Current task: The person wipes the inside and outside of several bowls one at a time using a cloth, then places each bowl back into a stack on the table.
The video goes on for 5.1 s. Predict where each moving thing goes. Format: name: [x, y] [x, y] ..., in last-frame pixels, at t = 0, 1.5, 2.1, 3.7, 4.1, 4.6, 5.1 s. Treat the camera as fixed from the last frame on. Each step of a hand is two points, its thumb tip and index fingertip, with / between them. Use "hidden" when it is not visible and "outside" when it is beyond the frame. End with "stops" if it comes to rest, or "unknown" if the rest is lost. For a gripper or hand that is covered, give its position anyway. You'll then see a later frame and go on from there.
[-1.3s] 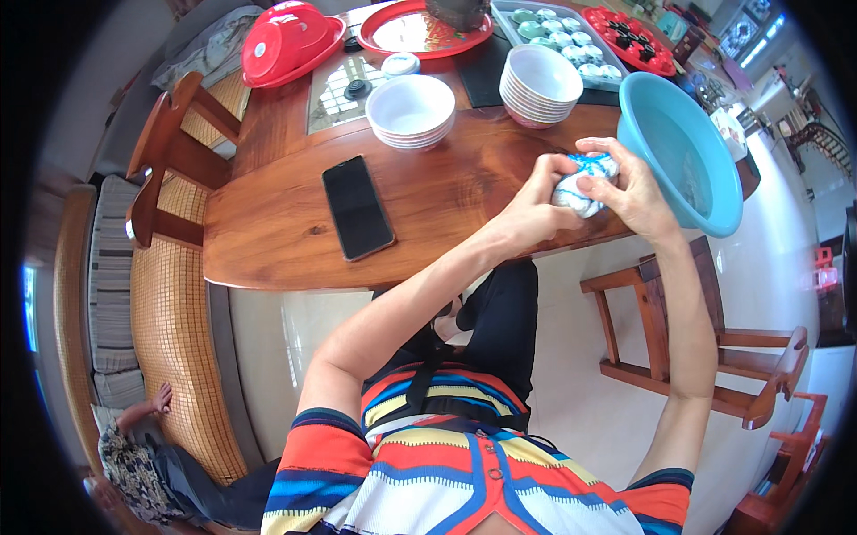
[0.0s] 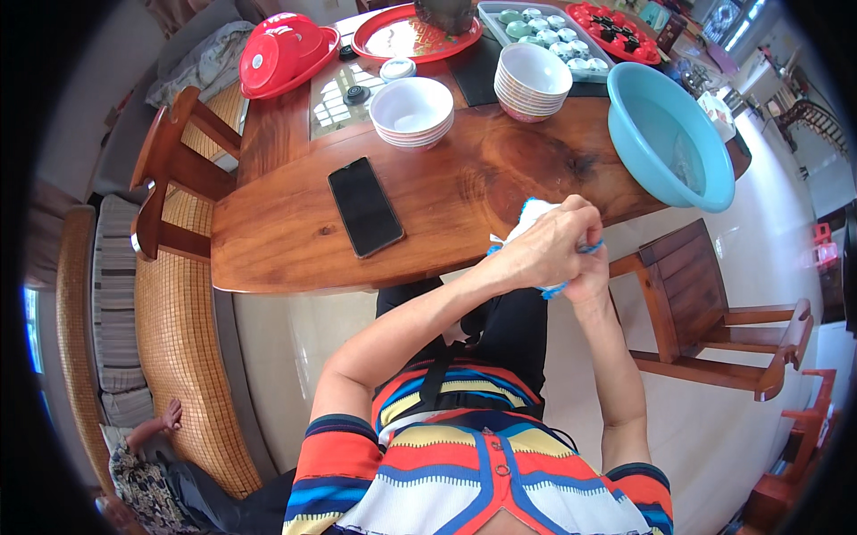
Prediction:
white cloth with blue trim: [538, 230] [559, 281] [516, 228] [544, 238] [522, 258] [518, 230] [534, 221]
white bowl with pink patterned band: [536, 70] [515, 119] [496, 242] [523, 269] [510, 244] [497, 266] [503, 259]
left hand: [596, 250]/[593, 226] [547, 153]/[536, 140] [503, 286]/[502, 275] [544, 331]/[555, 276] [520, 297]/[532, 260] [504, 298]/[510, 253] [511, 293]/[514, 253]
right hand: [585, 222]/[564, 213] [577, 274]/[549, 242] [509, 231]/[501, 213] [564, 244]/[542, 231] [523, 278]/[514, 246] [516, 238]/[505, 210] [552, 230]/[525, 216]

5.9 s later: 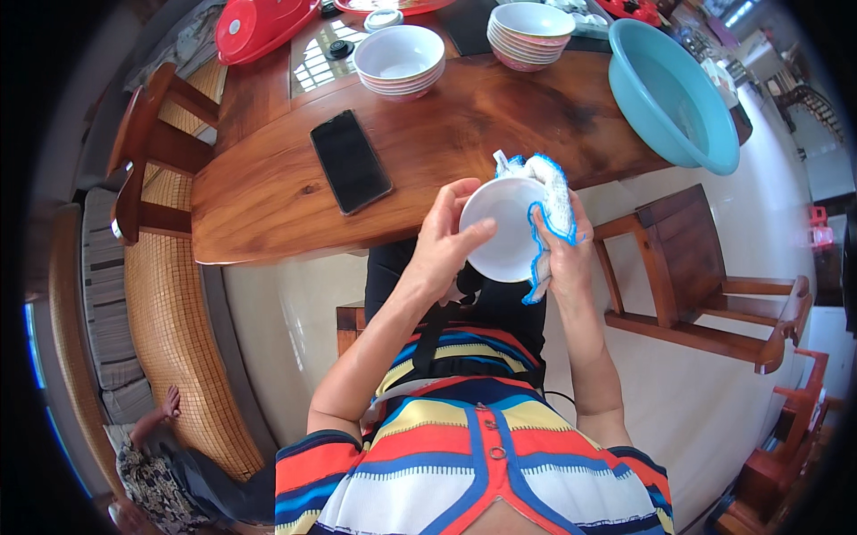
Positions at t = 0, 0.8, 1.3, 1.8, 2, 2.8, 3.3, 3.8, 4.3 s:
white cloth with blue trim: [550, 207] [484, 261] [513, 233] [498, 245] [487, 223] [525, 199] [483, 201] [497, 222] [510, 217]
white bowl with pink patterned band: [509, 229] [497, 278] [497, 231] [492, 274] [483, 262] [492, 210] [493, 201] [493, 202] [519, 256]
left hand: [496, 230]/[482, 187] [509, 261]/[509, 239] [478, 260]/[478, 195] [486, 261]/[494, 214] [473, 258]/[481, 203] [454, 177]/[473, 179] [438, 166]/[477, 176] [443, 171]/[472, 181] [499, 222]/[507, 199]
right hand: [534, 212]/[544, 184] [490, 249]/[472, 220] [509, 211]/[510, 197] [503, 228]/[511, 218] [499, 220]/[508, 210] [518, 201]/[548, 173] [492, 232]/[501, 193] [490, 241]/[481, 230] [544, 191]/[534, 171]

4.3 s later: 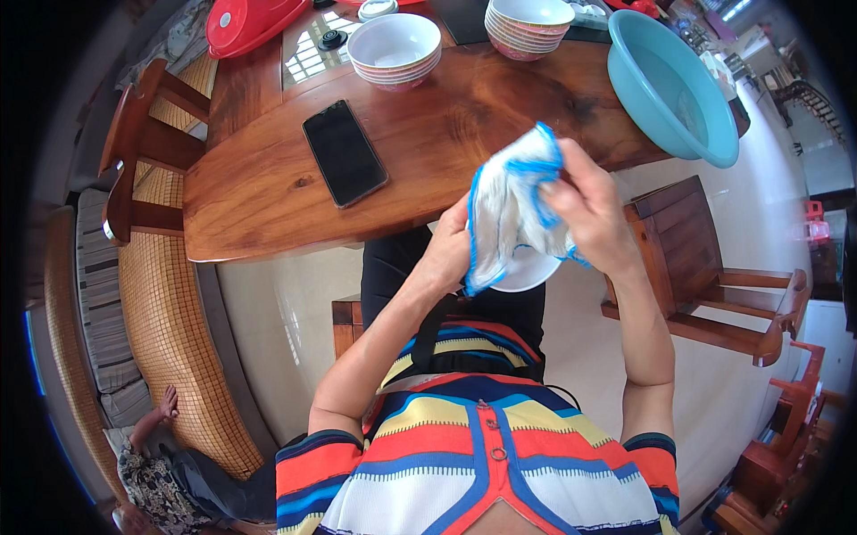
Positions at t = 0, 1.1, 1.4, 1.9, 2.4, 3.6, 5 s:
white cloth with blue trim: [512, 207] [527, 236] [509, 235] [578, 222] [496, 224] [528, 202] [530, 219]
white bowl with pink patterned band: [520, 247] [496, 229] [500, 213] [528, 218] [497, 237] [500, 200] [483, 217]
left hand: [499, 213]/[508, 189] [494, 228]/[485, 183] [502, 217]/[464, 173] [511, 262]/[502, 262] [501, 273]/[517, 249] [484, 203]/[497, 182] [450, 188]/[476, 181]
right hand: [547, 182]/[537, 161] [519, 211]/[521, 190] [506, 224]/[511, 197] [586, 219]/[566, 190] [499, 246]/[503, 187] [496, 257]/[518, 205] [511, 239]/[523, 170]

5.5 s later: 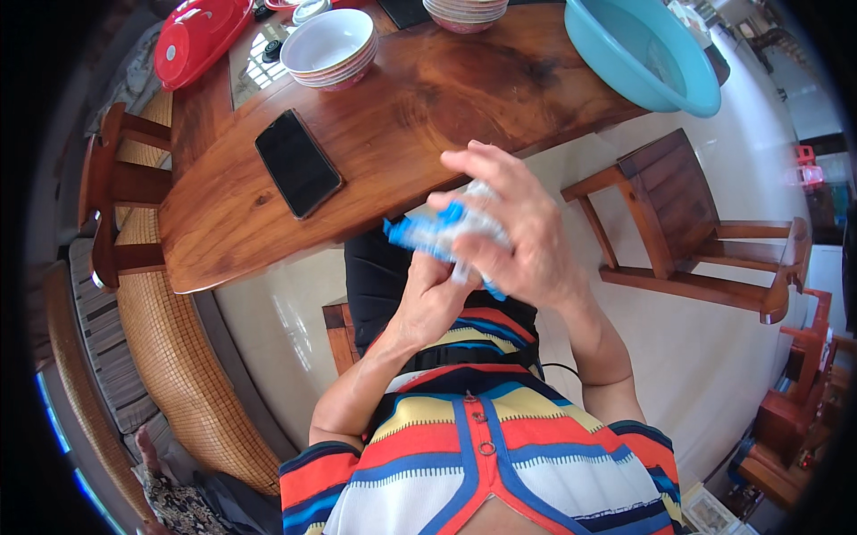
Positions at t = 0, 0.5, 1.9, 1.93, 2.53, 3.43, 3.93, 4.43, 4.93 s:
white cloth with blue trim: [449, 230] [478, 201] [511, 192] [510, 195] [557, 180] [442, 244] [496, 204] [479, 238] [468, 247]
white bowl with pink patterned band: [458, 234] [452, 226] [452, 214] [450, 211] [491, 210] [470, 274] [476, 227] [476, 264] [462, 213]
left hand: [479, 260]/[485, 243] [402, 197]/[435, 180] [388, 184]/[424, 170] [387, 183]/[423, 169] [525, 273]/[536, 250] [466, 261]/[469, 229] [443, 250]/[455, 189] [468, 255]/[473, 204] [444, 234]/[420, 178]
right hand: [457, 235]/[456, 179] [484, 226]/[470, 147] [513, 208]/[504, 153] [509, 216]/[509, 153] [535, 208]/[531, 172] [467, 242]/[438, 213] [482, 203]/[490, 192] [490, 230]/[491, 213] [460, 219]/[448, 214]

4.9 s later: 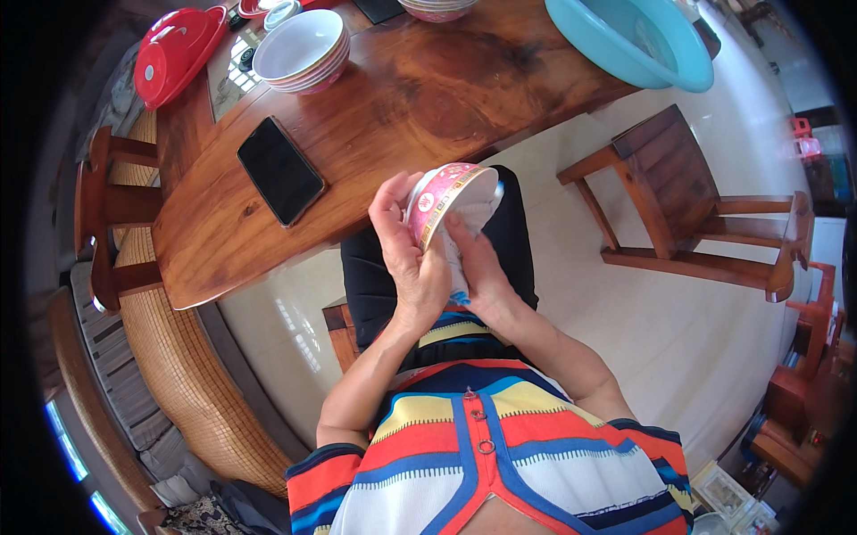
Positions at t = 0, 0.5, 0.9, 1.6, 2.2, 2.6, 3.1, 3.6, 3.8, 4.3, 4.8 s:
white cloth with blue trim: [462, 241] [492, 205] [482, 170] [457, 157] [473, 234] [470, 210] [457, 230] [478, 223] [494, 209] [464, 210] [489, 225]
white bowl with pink patterned band: [453, 207] [460, 237] [434, 194] [422, 165] [436, 187] [462, 250] [466, 250] [468, 202] [474, 208] [449, 200] [473, 235]
left hand: [434, 230]/[405, 175] [453, 234]/[456, 193] [386, 156]/[415, 157] [365, 135]/[406, 142] [411, 162]/[414, 152] [451, 218]/[463, 196] [449, 235]/[460, 210] [447, 219]/[434, 169] [466, 234]/[451, 179] [434, 224]/[411, 157] [469, 244]/[477, 190]
right hand: [451, 213]/[440, 208] [480, 203]/[491, 187] [456, 199]/[488, 156] [407, 200]/[393, 152] [490, 208]/[473, 210] [485, 167]/[490, 133] [462, 205]/[455, 181] [469, 201]/[455, 188] [489, 191]/[484, 179] [468, 188]/[456, 186] [492, 207]/[489, 197]

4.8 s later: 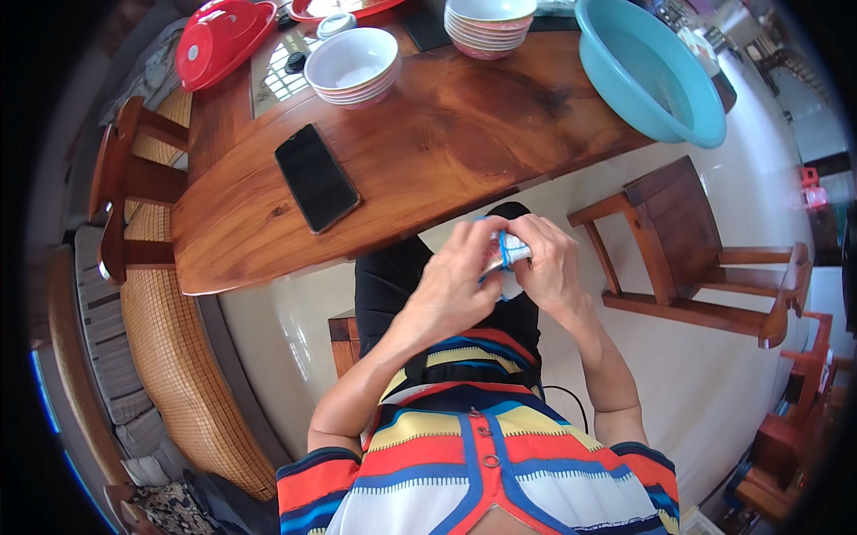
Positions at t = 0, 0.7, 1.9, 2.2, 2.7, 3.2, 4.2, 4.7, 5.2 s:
white cloth with blue trim: [508, 257] [507, 254] [517, 246] [506, 262] [507, 287] [487, 286] [482, 295] [508, 272] [542, 295]
white bowl with pink patterned band: [493, 265] [494, 239] [509, 228] [498, 233] [452, 189] [347, 41] [347, 54] stops
white bowl with pink patterned band: [490, 9] [490, 9] [490, 9] [490, 9] [490, 9] [490, 9] [488, 8] [513, 37] [520, 239]
left hand: [488, 272]/[502, 223] [475, 259]/[466, 208] [487, 253]/[458, 209] [458, 249]/[446, 211] [399, 201]/[392, 163] [317, 57]/[309, 49] [515, 23]/[515, 11] [514, 83]/[519, 78] [499, 295]/[481, 233]
right hand: [511, 240]/[511, 231] [501, 232]/[494, 224] [514, 230]/[505, 220] [510, 249]/[501, 226] [514, 283]/[487, 236] [496, 297]/[471, 250] [487, 301]/[469, 264] [520, 263]/[502, 235] [535, 251]/[533, 218]

